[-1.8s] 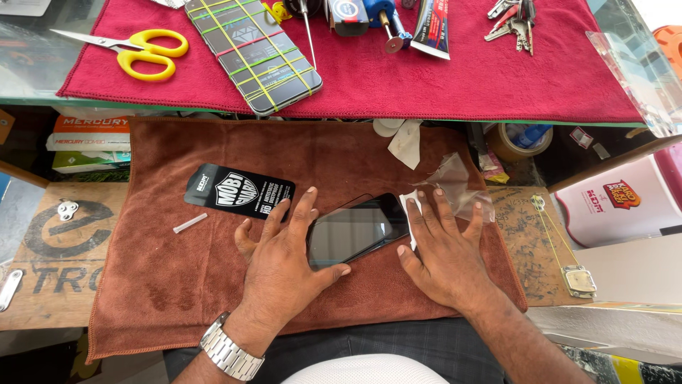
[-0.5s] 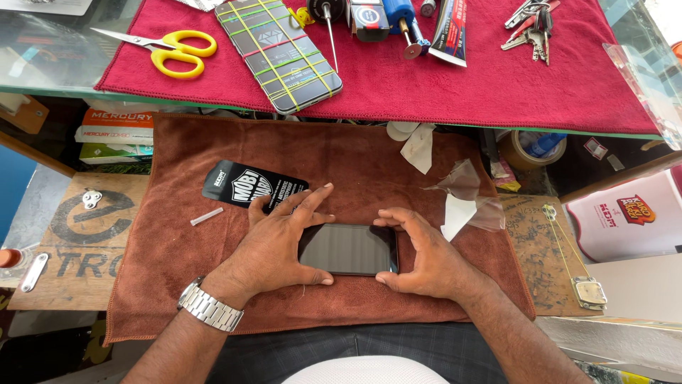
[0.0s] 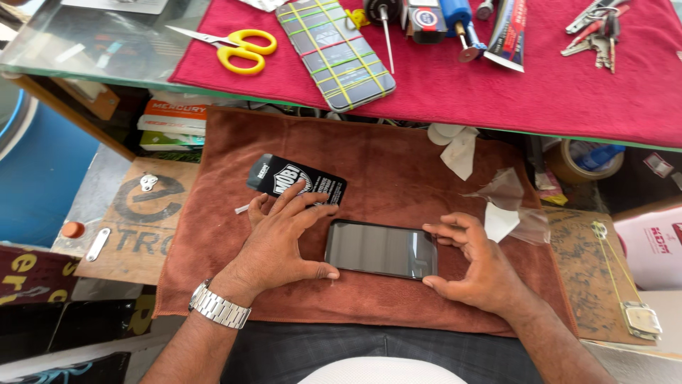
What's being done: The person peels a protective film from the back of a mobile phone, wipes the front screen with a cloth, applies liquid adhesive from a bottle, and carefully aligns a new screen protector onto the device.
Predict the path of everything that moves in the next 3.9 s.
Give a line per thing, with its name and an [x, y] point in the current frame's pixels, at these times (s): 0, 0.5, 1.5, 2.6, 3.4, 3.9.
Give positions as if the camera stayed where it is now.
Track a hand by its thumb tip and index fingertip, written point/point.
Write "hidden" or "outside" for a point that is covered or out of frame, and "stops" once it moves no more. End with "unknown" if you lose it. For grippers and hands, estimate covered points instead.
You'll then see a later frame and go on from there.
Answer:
left hand: [338, 282]/[337, 208] [331, 275]/[331, 224] [313, 259]/[319, 233] [291, 216]/[281, 200] [329, 276]/[333, 228] [320, 270]/[330, 222]

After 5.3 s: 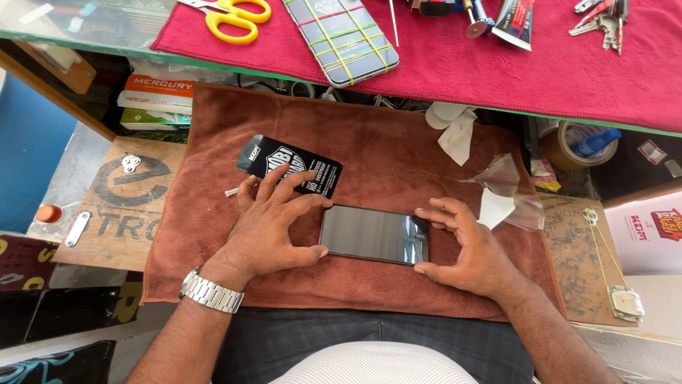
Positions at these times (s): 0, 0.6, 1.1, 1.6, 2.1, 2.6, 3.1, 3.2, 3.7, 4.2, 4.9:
left hand: [321, 257]/[327, 208] [311, 254]/[327, 206] [316, 255]/[327, 208] [326, 259]/[328, 208] [325, 259]/[328, 208] [325, 259]/[327, 207] [325, 258]/[328, 207] [325, 258]/[328, 207] [301, 244]/[328, 205] [311, 239]/[316, 203] [321, 260]/[315, 257]
right hand: [419, 272]/[433, 200] [420, 271]/[434, 201] [418, 271]/[433, 200] [418, 270]/[432, 200] [420, 271]/[431, 201] [441, 251]/[434, 199] [422, 272]/[431, 201] [421, 271]/[431, 200] [421, 271]/[430, 201] [427, 266]/[436, 203] [420, 272]/[431, 202]

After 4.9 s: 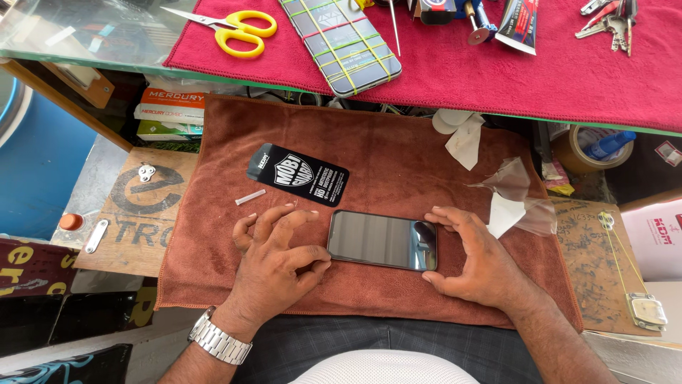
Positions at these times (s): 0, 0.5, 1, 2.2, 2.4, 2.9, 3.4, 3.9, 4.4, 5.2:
left hand: [326, 267]/[321, 264] [326, 265]/[324, 254] [322, 262]/[320, 258] [323, 262]/[335, 262] [329, 269]/[345, 267] [355, 269]/[379, 271] [386, 268]/[416, 271] [407, 271]/[429, 273] [388, 271]/[407, 229] [365, 270]/[368, 247]
right hand: [426, 279]/[436, 208] [425, 279]/[436, 208] [425, 278]/[435, 207] [426, 280]/[436, 210] [425, 280]/[435, 210] [424, 280]/[434, 209] [438, 271]/[436, 208] [453, 263]/[439, 205] [439, 266]/[438, 208] [436, 251]/[435, 204]

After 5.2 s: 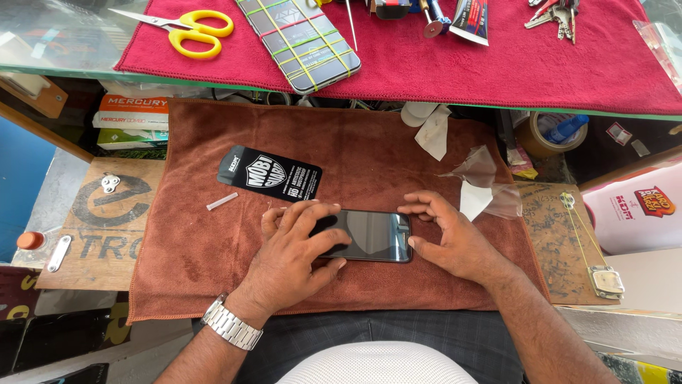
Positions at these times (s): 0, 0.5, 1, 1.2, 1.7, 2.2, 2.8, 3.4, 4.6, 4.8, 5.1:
left hand: [341, 265]/[343, 242] [340, 271]/[355, 264] [339, 269]/[354, 264] [339, 270]/[355, 263] [341, 269]/[357, 256] [341, 269]/[355, 256] [337, 276]/[353, 252] [332, 276]/[368, 229] [358, 232]/[369, 214] [365, 225]/[374, 214] [364, 225]/[375, 213]
right hand: [410, 242]/[407, 197] [411, 233]/[405, 201] [407, 241]/[402, 202] [404, 235]/[399, 206] [405, 222]/[400, 213] [406, 217]/[403, 214] [401, 224]/[402, 217] [401, 219]/[400, 217] [394, 234]/[402, 213] stops

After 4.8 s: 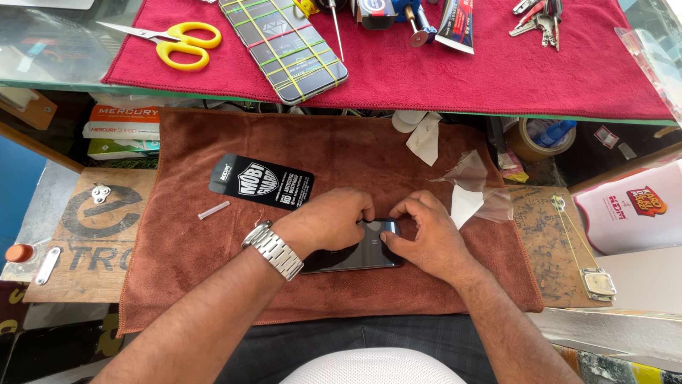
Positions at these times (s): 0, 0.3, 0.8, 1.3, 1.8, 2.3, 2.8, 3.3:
left hand: [357, 230]/[365, 219] [355, 230]/[366, 218] [360, 220]/[355, 222] [351, 222]/[368, 218] [365, 215]/[366, 216] [342, 222]/[342, 211] [308, 285]/[299, 216] [308, 286]/[299, 218]
right hand: [385, 239]/[394, 216] [385, 240]/[395, 216] [385, 240]/[395, 217] [387, 222]/[399, 220] [383, 225]/[398, 222] [388, 190]/[390, 200] [396, 229]/[393, 219] [401, 259]/[391, 218]

